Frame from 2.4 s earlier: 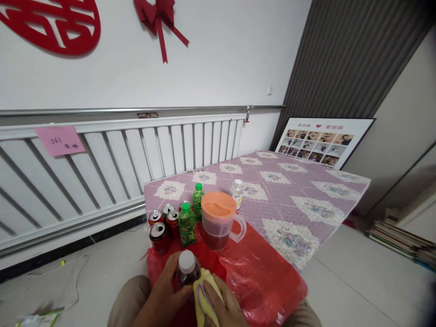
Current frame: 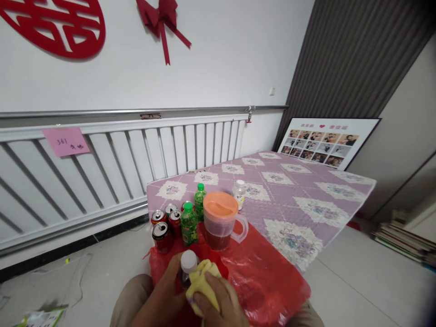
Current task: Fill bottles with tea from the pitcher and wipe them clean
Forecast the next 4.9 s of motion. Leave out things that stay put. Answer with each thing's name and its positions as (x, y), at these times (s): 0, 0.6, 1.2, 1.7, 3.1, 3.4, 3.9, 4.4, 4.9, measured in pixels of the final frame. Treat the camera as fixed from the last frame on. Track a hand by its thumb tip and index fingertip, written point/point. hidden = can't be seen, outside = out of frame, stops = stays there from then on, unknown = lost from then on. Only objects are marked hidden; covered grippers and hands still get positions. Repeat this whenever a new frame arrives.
yellow cloth: (204, 285) (209, 293) (209, 290) (208, 296) (207, 290) (207, 304) (204, 290) (208, 298) (209, 289)
left hand: (192, 288)/(193, 257) (186, 291)/(192, 255) (189, 290)/(192, 255) (198, 278)/(181, 246) (187, 287)/(188, 256) (188, 287)/(189, 257) (186, 288)/(189, 256) (186, 286)/(187, 258) (186, 286)/(184, 255)
right hand: (207, 300)/(194, 292) (213, 275)/(198, 255) (212, 271)/(199, 251) (211, 281)/(201, 257) (206, 270)/(197, 249) (207, 283)/(198, 262) (208, 270)/(200, 253) (208, 283)/(208, 263) (220, 267)/(216, 260)

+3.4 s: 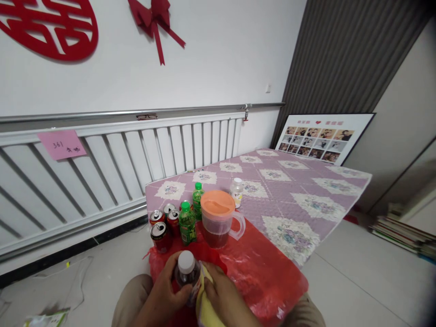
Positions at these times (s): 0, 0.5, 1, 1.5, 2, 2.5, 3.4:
yellow cloth: (206, 301) (202, 287) (206, 294) (207, 285) (201, 280) (206, 283) (207, 289)
right hand: (206, 280)/(197, 260) (206, 268)/(198, 251) (206, 280)/(207, 261) (218, 264)/(214, 258) (200, 283)/(197, 248) (208, 278)/(198, 252) (213, 306)/(199, 279)

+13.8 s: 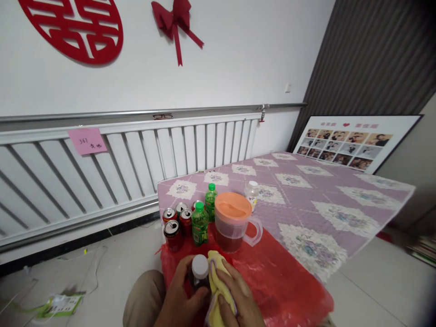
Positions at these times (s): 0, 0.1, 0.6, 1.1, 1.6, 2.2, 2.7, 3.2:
yellow cloth: (218, 289) (216, 285) (214, 287) (216, 294) (219, 303) (214, 290) stops
right hand: (221, 294)/(214, 268) (218, 284)/(210, 263) (216, 273)/(205, 253) (218, 314)/(207, 287) (216, 277)/(207, 257) (216, 276)/(212, 253) (216, 283)/(212, 261) (215, 282)/(212, 260)

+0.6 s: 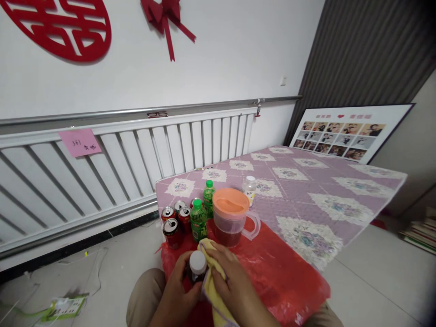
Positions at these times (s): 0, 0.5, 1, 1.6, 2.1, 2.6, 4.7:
yellow cloth: (214, 282) (217, 288) (220, 296) (214, 285) (214, 289) (214, 287) (216, 269)
right hand: (215, 268)/(204, 249) (219, 307)/(208, 282) (216, 271)/(207, 253) (216, 271)/(211, 249) (216, 277)/(212, 256) (216, 277)/(212, 256) (216, 273)/(211, 254)

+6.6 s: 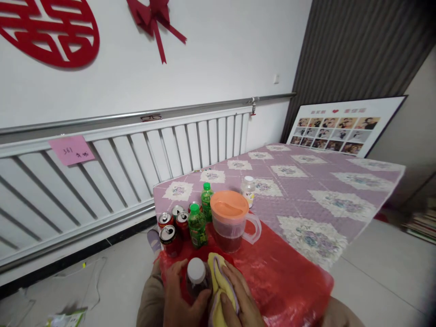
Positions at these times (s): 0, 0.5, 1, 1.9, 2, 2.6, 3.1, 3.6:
yellow cloth: (220, 289) (214, 286) (217, 298) (219, 293) (221, 283) (203, 274) (217, 293) (213, 285)
right hand: (224, 291)/(218, 265) (217, 275)/(203, 251) (216, 282)/(206, 259) (223, 289)/(212, 265) (227, 284)/(216, 257) (202, 264)/(182, 257) (222, 292)/(209, 269) (215, 273)/(199, 252)

